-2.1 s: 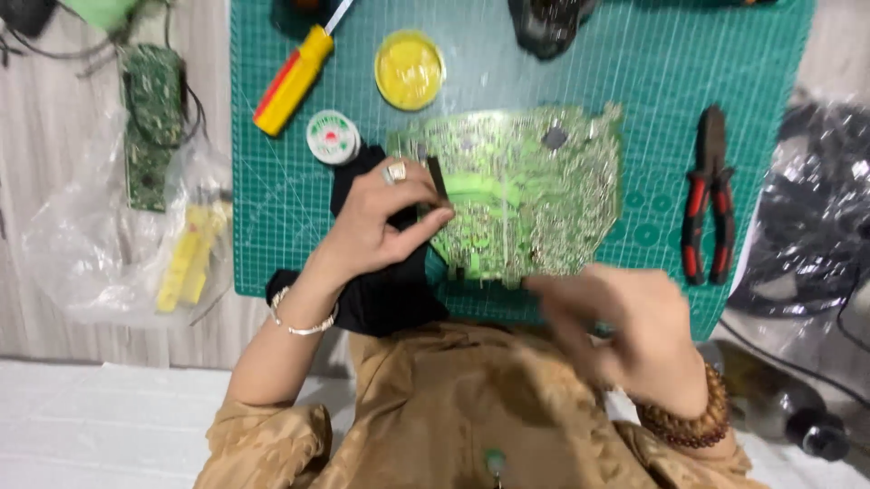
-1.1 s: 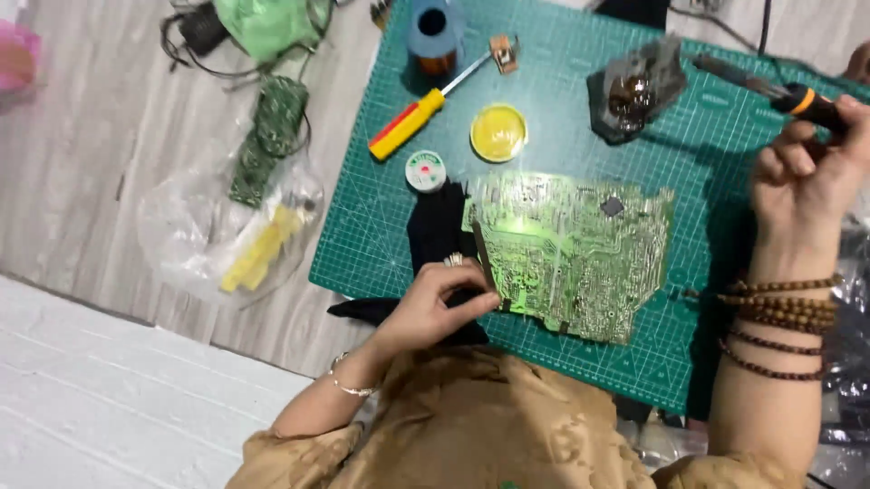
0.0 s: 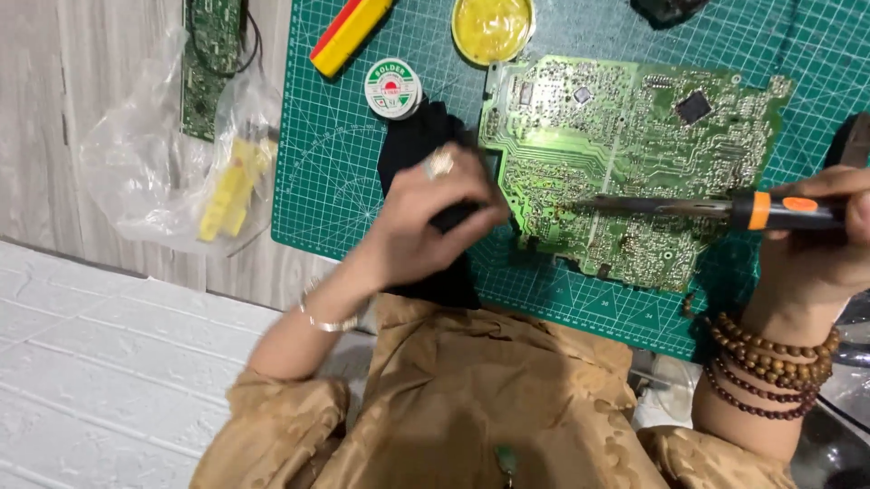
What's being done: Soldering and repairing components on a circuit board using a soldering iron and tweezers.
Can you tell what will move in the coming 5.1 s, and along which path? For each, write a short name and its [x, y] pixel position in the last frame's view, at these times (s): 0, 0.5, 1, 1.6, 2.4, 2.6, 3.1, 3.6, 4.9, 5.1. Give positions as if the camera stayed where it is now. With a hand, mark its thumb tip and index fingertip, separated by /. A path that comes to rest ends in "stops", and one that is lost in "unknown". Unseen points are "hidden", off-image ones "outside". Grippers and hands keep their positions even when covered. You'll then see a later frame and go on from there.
black and orange soldering iron: [759, 211] [732, 214] [718, 209] [707, 208] [704, 207] [703, 207] [700, 206] stops
dark metal tweezers: [495, 183] [555, 137] [571, 152] [571, 157] [570, 157] [572, 157] [574, 160] [573, 161] [574, 171] [574, 178]
left hand: [504, 218]/[490, 211] [544, 185]/[529, 174] [544, 184]/[543, 172] stops
right hand: [869, 206]/[815, 197] [834, 209]/[790, 200] [825, 205]/[778, 197] [813, 203]/[763, 202] [809, 202]/[756, 201] [808, 198]/[755, 200] [800, 196]/[751, 199] [794, 196]/[750, 198] stops

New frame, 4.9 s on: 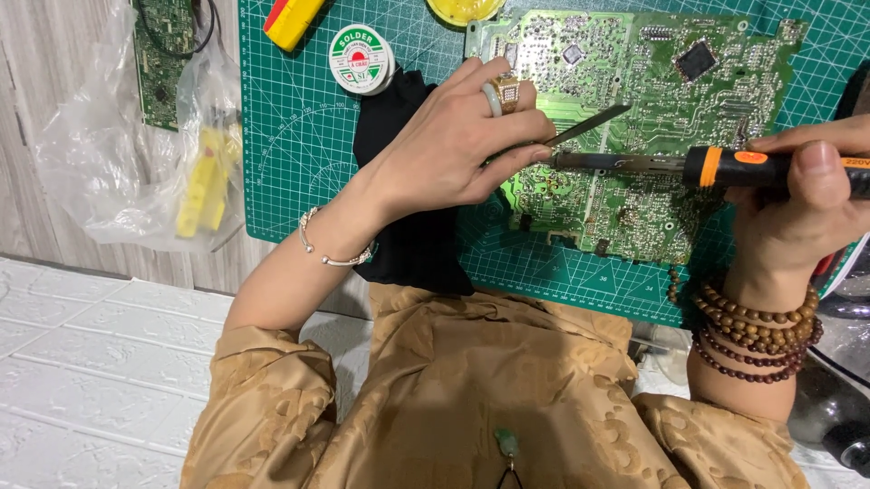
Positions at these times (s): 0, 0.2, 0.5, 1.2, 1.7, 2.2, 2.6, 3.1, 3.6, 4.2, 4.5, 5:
dark metal tweezers: [576, 130] [576, 139] [574, 143] [573, 142] [572, 146] [570, 147] [572, 151] stops

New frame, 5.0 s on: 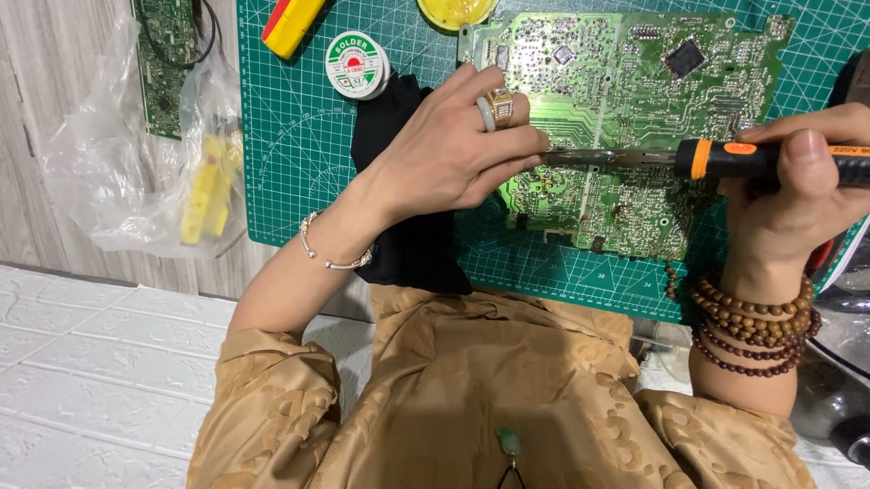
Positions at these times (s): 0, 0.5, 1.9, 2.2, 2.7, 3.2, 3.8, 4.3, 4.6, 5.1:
black and orange soldering iron: [701, 159] [700, 157] [732, 141] [738, 137] [745, 131] [755, 130] [760, 130] [755, 128] [731, 137] [706, 144]
dark metal tweezers: [565, 156] [566, 157] [506, 54] [485, 44] [456, 31] [458, 60] [446, 73] [452, 82] [466, 84] [474, 81]
left hand: [533, 156]/[536, 147] [533, 155]/[536, 147] [511, 129]/[497, 111] [498, 110]/[485, 109] [490, 100]/[483, 90] [495, 112]/[479, 111] [493, 90]/[501, 86] [473, 77]/[453, 123] [489, 83]/[470, 127] [501, 83]/[471, 129]
right hand: [811, 133]/[766, 137] [803, 132]/[763, 139] [850, 112]/[806, 130] [862, 108]/[818, 127] [861, 103]/[807, 128] outside/[818, 123] outside/[823, 125] outside/[821, 127] [849, 116]/[790, 132] [819, 128]/[770, 131]

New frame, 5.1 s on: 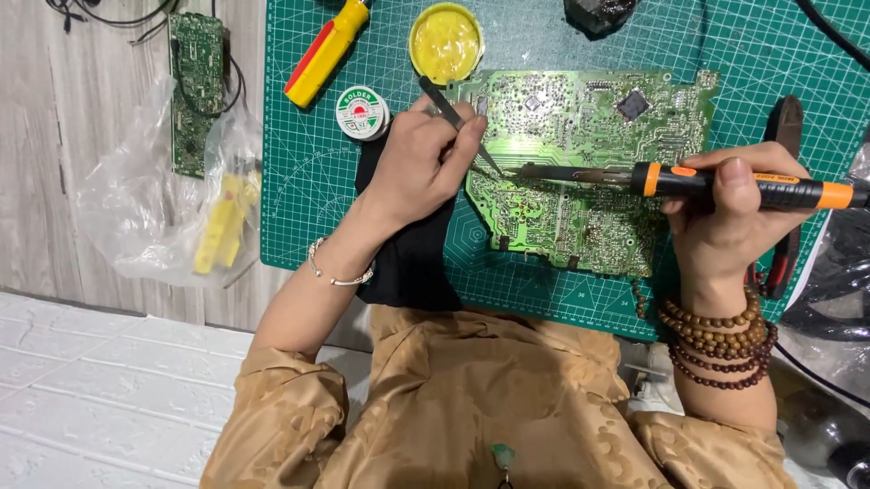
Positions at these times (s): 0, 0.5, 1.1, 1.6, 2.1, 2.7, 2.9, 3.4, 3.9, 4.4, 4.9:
black and orange soldering iron: [654, 178] [653, 180] [676, 190] [675, 191] [702, 179] [690, 182] [689, 179] [685, 182] [665, 191] stops
dark metal tweezers: [461, 125] [461, 126] [473, 158] [480, 189] [464, 162] [475, 162] [491, 139] [486, 137] [519, 175] [524, 180] [527, 185]
left hand: [482, 126]/[459, 163] [484, 126]/[455, 163] [497, 173]/[479, 174] [498, 186]/[484, 173] [486, 170]/[465, 167] [471, 173]/[478, 158] [488, 165]/[473, 156] [486, 163]/[486, 151] [504, 184]/[512, 170] [509, 186]/[517, 172] [514, 191]/[519, 180]
right hand: [736, 164]/[704, 168] [732, 165]/[703, 172] [768, 161]/[735, 176] [765, 160]/[732, 181] [796, 150]/[752, 169] [774, 148]/[739, 171] [774, 147]/[744, 167] [775, 150]/[750, 172] [751, 160]/[719, 182] [746, 163]/[714, 184] [737, 169]/[711, 182]

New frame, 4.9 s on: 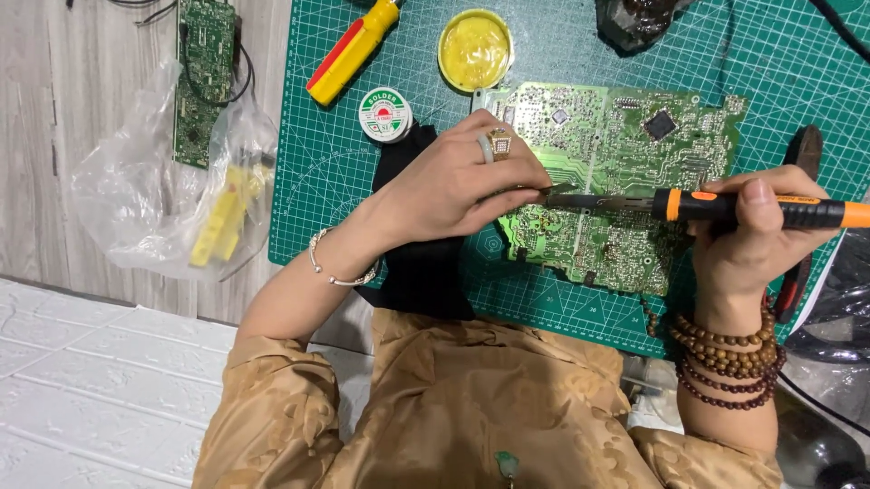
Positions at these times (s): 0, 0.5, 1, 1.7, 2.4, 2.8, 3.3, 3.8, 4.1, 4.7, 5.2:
dark metal tweezers: [549, 192] [551, 192] [557, 196] [558, 198] [560, 200] [563, 200] [562, 202] [562, 200] [561, 199] [546, 186] [541, 148]
left hand: [535, 197]/[541, 186] [534, 195]/[540, 184] [537, 198]/[546, 185] [540, 199]/[546, 188] [542, 199]/[545, 191] [542, 199]/[547, 188] [543, 200]/[548, 189] [544, 201]/[549, 190] [542, 198]/[549, 189] [533, 185]/[537, 180] [528, 176]/[526, 159]

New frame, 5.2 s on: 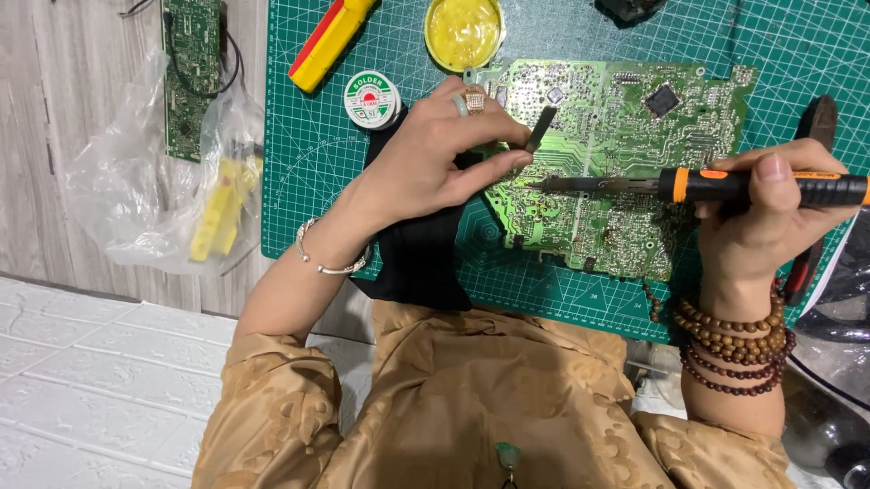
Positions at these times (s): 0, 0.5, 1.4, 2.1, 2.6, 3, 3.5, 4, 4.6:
black and orange soldering iron: [681, 185] [679, 181] [708, 163] [735, 148] [710, 137] [707, 129] [709, 125] [713, 115] [703, 113]
dark metal tweezers: [537, 136] [533, 142] [495, 69] outside outside [377, 8] [390, 15] [404, 11] [399, 21]
left hand: [524, 165]/[521, 148] [523, 167]/[520, 150] [501, 95]/[497, 89] outside outside [373, 3]/outside [398, 13]/outside [414, 23]/outside [406, 38]/outside
right hand: [775, 158]/[739, 176] [776, 155]/[744, 168] [793, 132]/[759, 157] [834, 107]/[796, 137] [802, 94]/[763, 128] [794, 90]/[744, 122] [810, 80]/[757, 114] [810, 74]/[762, 107] [794, 76]/[745, 101]

